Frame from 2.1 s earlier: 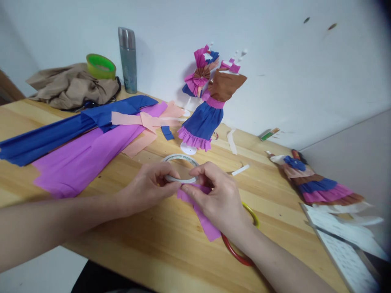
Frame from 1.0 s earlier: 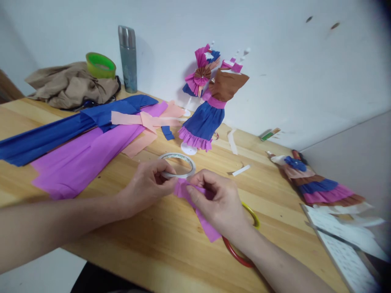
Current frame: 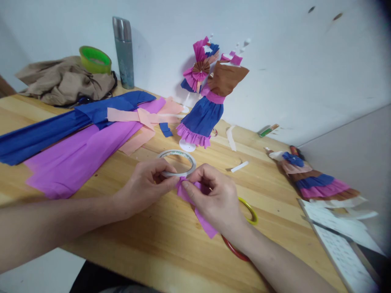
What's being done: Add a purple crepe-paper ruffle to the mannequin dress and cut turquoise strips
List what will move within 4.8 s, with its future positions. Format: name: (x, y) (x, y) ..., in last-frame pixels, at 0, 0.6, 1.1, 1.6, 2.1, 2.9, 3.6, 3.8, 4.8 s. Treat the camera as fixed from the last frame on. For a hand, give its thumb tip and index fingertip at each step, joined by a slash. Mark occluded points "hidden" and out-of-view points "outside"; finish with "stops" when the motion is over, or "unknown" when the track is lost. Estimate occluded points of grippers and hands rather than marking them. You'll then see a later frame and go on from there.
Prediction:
small purple crepe-paper ruffle strip: (198, 207) (198, 207) (199, 204) (194, 204) (193, 201) (190, 189) (190, 187) (190, 188) (188, 182)
left hand: (180, 177)/(176, 182) (181, 179)/(173, 180) (177, 175)/(171, 177) (179, 178)/(170, 184) (177, 176)/(170, 181) (176, 175)/(171, 179) (177, 177)/(171, 181) (177, 178)/(171, 183) (179, 173)/(168, 174)
right hand: (184, 180)/(190, 190) (183, 181)/(196, 188) (186, 180)/(191, 186) (185, 184)/(184, 189) (186, 180)/(192, 186) (188, 180)/(185, 188) (187, 180)/(183, 184) (187, 179)/(185, 185) (191, 176)/(193, 173)

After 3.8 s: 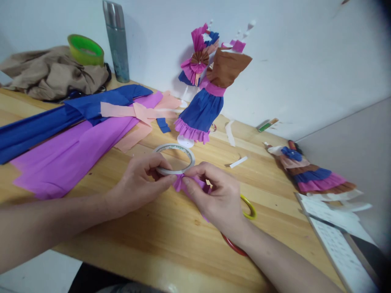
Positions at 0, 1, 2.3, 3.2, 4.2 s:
white double-sided tape roll: (175, 160) (173, 156) (174, 159) (173, 152) (190, 148)
left hand: (175, 175)/(168, 181) (177, 171)/(165, 171) (175, 175)/(167, 175) (175, 167)/(163, 166) (172, 159)/(173, 142)
right hand: (185, 176)/(183, 182) (189, 174)/(191, 171) (186, 176)/(189, 183) (198, 160)/(200, 167) (204, 159)/(199, 155)

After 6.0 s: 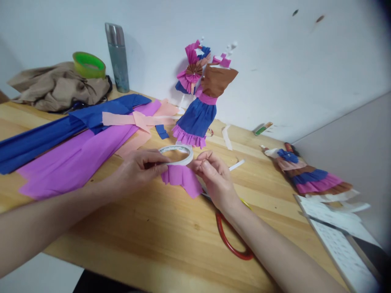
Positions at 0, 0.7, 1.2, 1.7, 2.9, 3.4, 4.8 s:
left hand: (172, 166)/(174, 172) (170, 169)/(174, 174) (170, 172)/(175, 175) stops
right hand: (201, 162)/(197, 160) (181, 176)/(185, 181) (180, 182)/(177, 185) (182, 179)/(180, 183) (186, 175)/(188, 181) (185, 178)/(184, 185) (189, 173)/(195, 180)

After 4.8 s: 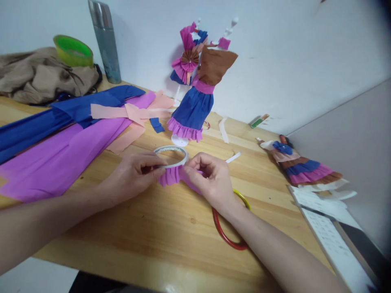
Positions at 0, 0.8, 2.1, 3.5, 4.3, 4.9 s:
white double-sided tape roll: (170, 157) (170, 154) (171, 154) (174, 158) (180, 156) (178, 155)
small purple crepe-paper ruffle strip: (177, 176) (178, 175) (178, 174) (183, 178) (185, 173) (176, 175)
left hand: (166, 169)/(171, 170) (165, 168)/(171, 169) (166, 167)/(171, 168) (168, 168)/(173, 173) (156, 144)/(159, 148) (162, 146)/(157, 168)
right hand: (184, 168)/(190, 175) (184, 168)/(185, 174) (186, 170)/(185, 175) (192, 162)/(200, 173) (198, 151)/(192, 161) (192, 154)/(190, 165)

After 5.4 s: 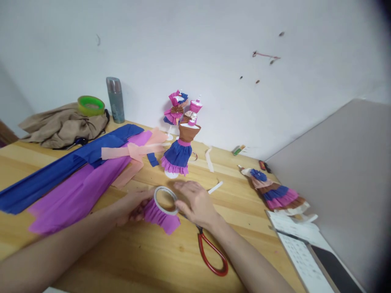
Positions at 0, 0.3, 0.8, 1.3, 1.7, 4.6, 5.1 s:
white double-sided tape roll: (166, 200) (166, 200) (165, 200) (165, 200) (166, 200) (160, 180) (169, 201)
small purple crepe-paper ruffle strip: (161, 217) (158, 217) (157, 217) (157, 217) (158, 216) (162, 201) (169, 222)
left hand: (162, 186)/(152, 201) (160, 186)/(147, 202) (160, 188)/(148, 205) (160, 190)/(149, 204) (161, 196)/(148, 208) (152, 184)/(158, 185) (157, 203)/(158, 210)
right hand: (173, 202)/(170, 188) (193, 139)/(201, 127) (194, 119)/(196, 122) (193, 117)/(196, 121) (207, 119)/(209, 108) (177, 214)/(173, 216) (196, 200)/(180, 194)

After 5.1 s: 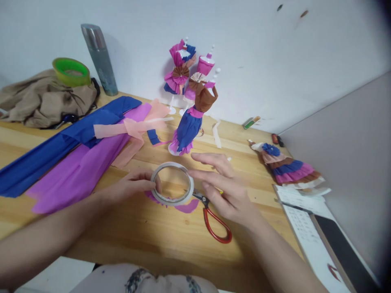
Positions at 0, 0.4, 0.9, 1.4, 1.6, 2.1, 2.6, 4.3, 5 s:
white double-sided tape roll: (173, 184) (172, 179) (180, 175) (179, 173) (179, 171) (180, 166) (175, 162) (168, 173) (176, 165)
small purple crepe-paper ruffle strip: (173, 204) (162, 198) (167, 190) (166, 188) (166, 186) (168, 180) (165, 179) (168, 194) (161, 184)
left hand: (160, 186)/(161, 192) (158, 170)/(161, 180) (159, 174)/(159, 172) (162, 175)/(160, 175) (162, 181)/(153, 183) (154, 167)/(154, 173) (159, 176)/(159, 171) (167, 197)/(152, 199) (159, 179)/(148, 190)
right hand: (205, 182)/(186, 177) (184, 197)/(179, 196) (190, 193)/(185, 189) (190, 188)/(185, 187) (189, 186)/(184, 184) (189, 179)/(186, 177) (183, 176)/(181, 174) (175, 176)/(169, 177) (187, 153)/(184, 161)

